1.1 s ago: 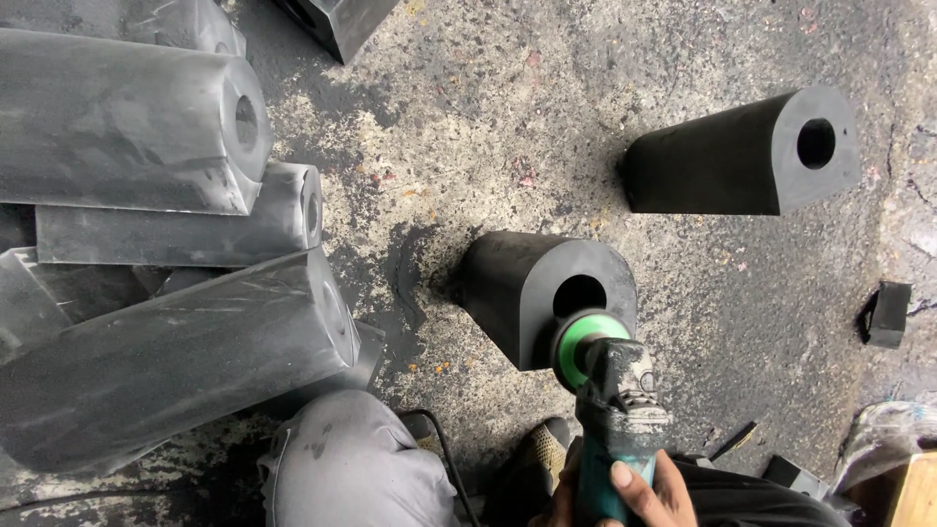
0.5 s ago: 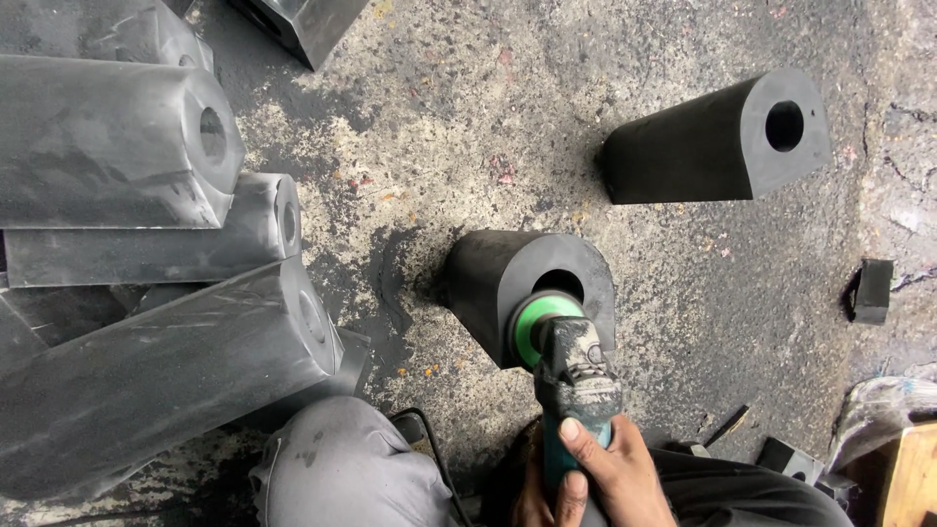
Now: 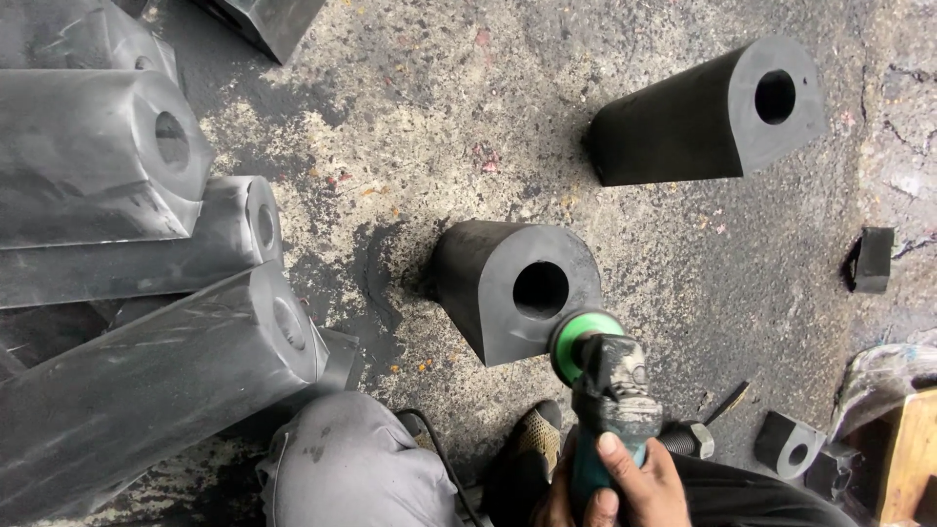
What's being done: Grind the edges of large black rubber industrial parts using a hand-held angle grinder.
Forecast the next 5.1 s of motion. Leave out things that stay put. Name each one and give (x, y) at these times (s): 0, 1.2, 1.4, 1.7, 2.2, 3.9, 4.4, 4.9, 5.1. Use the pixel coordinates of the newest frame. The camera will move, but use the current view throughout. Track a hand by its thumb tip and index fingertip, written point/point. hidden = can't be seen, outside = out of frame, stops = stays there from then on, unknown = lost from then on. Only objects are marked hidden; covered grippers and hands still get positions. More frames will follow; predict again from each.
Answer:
teal angle grinder with green disc: (613, 414) (614, 381) (598, 416) (603, 372) (626, 369) (619, 434) (586, 452) (614, 413) (573, 347)
left hand: (607, 512)/(576, 492) (607, 449)/(569, 412) (606, 450)/(568, 412) (594, 436)/(566, 404) (611, 435)/(570, 403) unknown
right hand: (610, 441)/(607, 434) (619, 397)/(607, 405) (597, 429)/(590, 425) (599, 394)/(591, 400) (615, 386)/(603, 395) (602, 459)/(592, 444) (594, 473)/(581, 450) (599, 439)/(582, 427) (581, 363)/(571, 363)

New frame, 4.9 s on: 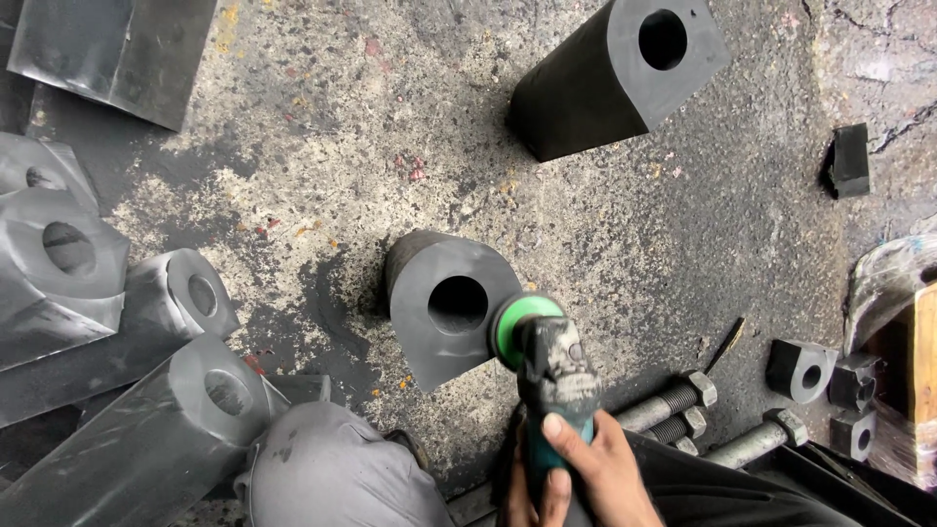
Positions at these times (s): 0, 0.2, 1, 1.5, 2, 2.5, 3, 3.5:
teal angle grinder with green disc: (559, 397) (493, 347) (492, 357) (472, 355) (490, 354) (525, 344) (548, 346) (527, 321)
left hand: (530, 477)/(501, 434) (496, 426)/(479, 391) (487, 430)/(469, 397) (475, 432)/(461, 393) (486, 431)/(470, 389) (517, 423)/(498, 388) (533, 419)/(510, 381) (530, 399)/(506, 359)
right hand: (542, 430)/(533, 418) (488, 369)/(493, 365) (486, 362)/(484, 365) (464, 380)/(470, 377) (466, 389)/(474, 380) (499, 376)/(504, 368) (529, 363)/(525, 359) (506, 350)/(516, 347)

